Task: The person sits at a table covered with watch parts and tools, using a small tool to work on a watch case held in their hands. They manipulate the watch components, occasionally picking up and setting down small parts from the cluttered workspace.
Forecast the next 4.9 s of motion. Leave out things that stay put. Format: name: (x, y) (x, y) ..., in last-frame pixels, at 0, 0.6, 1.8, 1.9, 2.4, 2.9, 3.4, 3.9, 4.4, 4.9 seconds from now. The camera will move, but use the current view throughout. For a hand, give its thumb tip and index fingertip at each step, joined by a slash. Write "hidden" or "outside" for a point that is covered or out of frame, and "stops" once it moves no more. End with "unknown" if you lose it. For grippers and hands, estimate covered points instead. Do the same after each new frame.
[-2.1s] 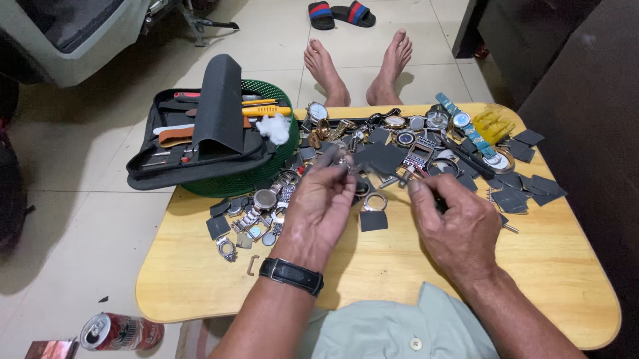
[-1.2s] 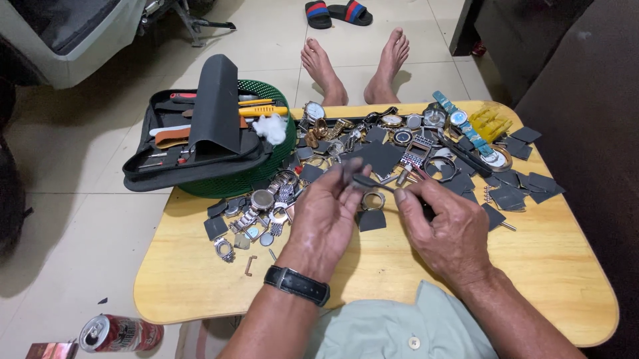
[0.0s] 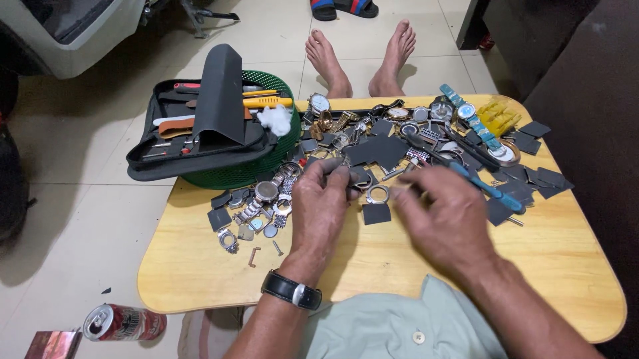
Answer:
silver watch with metal link band: (346, 173) (339, 185) (339, 191) stops
small dark sandpaper square: (376, 213) (389, 193) (381, 194) (380, 194) (378, 194) (390, 182) (396, 193) (395, 185) (393, 190) (397, 185)
silver watch case: (283, 206) (283, 206) hidden hidden (292, 169) (351, 173) (389, 180) (388, 191) (386, 192) (393, 192)
left hand: (342, 173)/(345, 162) (342, 189)/(346, 169) (306, 202)/(296, 183) (312, 196)/(302, 184) (308, 182)/(306, 184) (337, 171)/(340, 175) (372, 182)/(379, 190) (375, 184)/(380, 190) (371, 187)/(377, 191) (381, 186)/(389, 192)
right hand: (399, 191)/(398, 181) (390, 196)/(402, 196) (378, 191)/(381, 181) (376, 191)/(380, 184) (378, 190)/(379, 184) (393, 173)/(391, 171) (397, 182)/(397, 166) (397, 173)/(402, 163) (391, 180)/(398, 161) (397, 170)/(403, 161)

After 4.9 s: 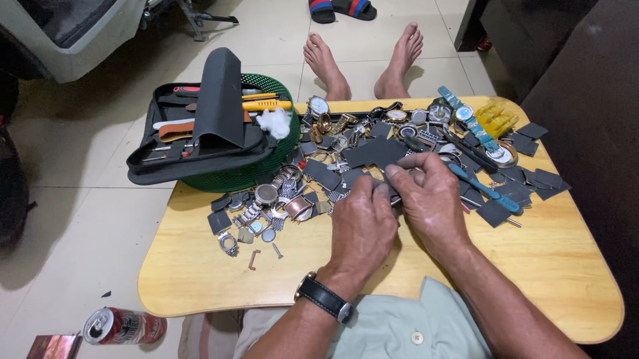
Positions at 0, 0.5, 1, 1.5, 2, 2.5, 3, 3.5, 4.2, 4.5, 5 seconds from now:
silver watch case: (389, 195) (385, 194) (391, 192) (384, 184) (391, 191) (387, 190) (384, 186) stops
left hand: (377, 189)/(386, 195) (371, 187)/(379, 192) (378, 187)/(383, 192) (378, 184)/(386, 177) (378, 182)/(384, 184) (377, 183)/(380, 184) (373, 183)/(381, 174) (379, 184)/(383, 179) (371, 182)/(376, 180) (379, 186)/(382, 181) (376, 182)/(387, 188)
right hand: (393, 173)/(399, 164) (390, 180)/(398, 162) (399, 172)/(406, 158) (391, 182)/(400, 164) (403, 167)/(409, 159) (397, 172)/(401, 164) (392, 174)/(396, 167) (390, 174)/(391, 166) (389, 176)/(396, 166) (408, 164)/(412, 161) (390, 172)/(400, 162)

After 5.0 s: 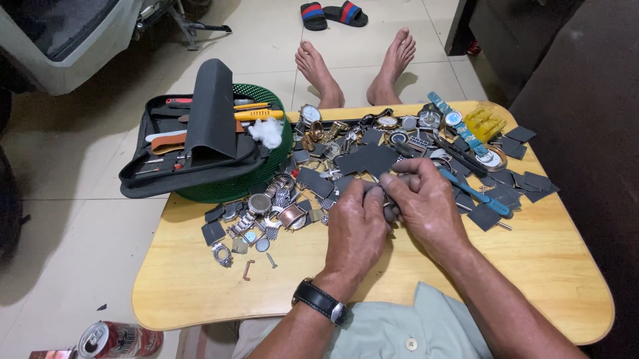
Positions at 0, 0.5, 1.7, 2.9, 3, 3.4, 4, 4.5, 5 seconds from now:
small dark sandpaper square: (386, 191) (387, 195) (385, 192) (386, 192) (388, 191) (394, 183) stops
right hand: (385, 181)/(395, 170) (385, 184)/(394, 166) (386, 183)/(386, 173) (389, 183)/(398, 169) (394, 179)/(402, 167) (396, 172)/(400, 169) stops

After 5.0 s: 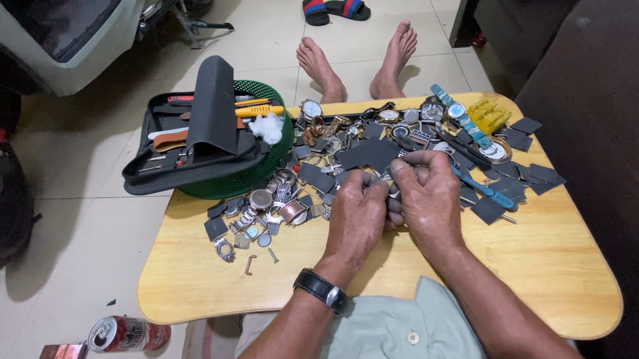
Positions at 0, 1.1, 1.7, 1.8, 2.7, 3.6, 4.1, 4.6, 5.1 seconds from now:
small dark sandpaper square: (393, 176) (387, 184) (392, 177) (390, 178) (384, 190) (393, 169) (389, 185) (389, 184) (391, 178)
left hand: (383, 188)/(387, 191) (370, 182)/(374, 181) (382, 188)/(389, 183) (377, 185)/(383, 180) (366, 179)/(373, 179) (378, 183)/(382, 184) (371, 181)/(377, 177) (376, 181)/(383, 180) (378, 184)/(388, 183)
right hand: (399, 166)/(406, 158) (387, 171)/(398, 157) (392, 163)/(403, 162) (389, 166)/(393, 165) (383, 180)/(387, 163) (395, 172)/(402, 155) (388, 178)/(391, 167) (391, 178)/(400, 164) (392, 169)/(399, 162)

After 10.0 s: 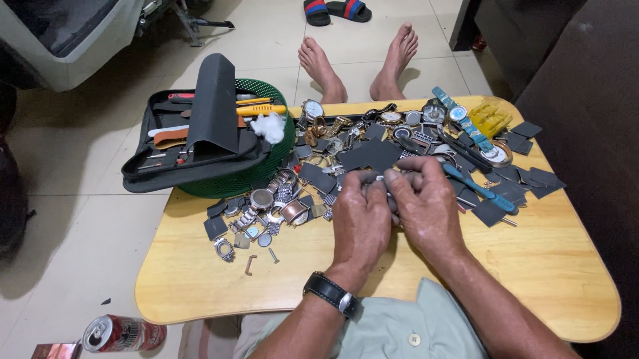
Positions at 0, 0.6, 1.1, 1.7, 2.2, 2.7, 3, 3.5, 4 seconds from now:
small dark sandpaper square: (389, 185) (399, 176) (392, 189) (396, 181) (393, 181) (391, 181) (393, 184) (392, 179) (393, 185)
right hand: (393, 173)/(401, 165) (405, 165)/(406, 162) (397, 174)/(400, 163) (396, 173)/(402, 160) (393, 172)/(398, 161) (391, 171)/(398, 156) (390, 176)/(397, 160) (391, 173)/(398, 162) (391, 179)/(395, 165)

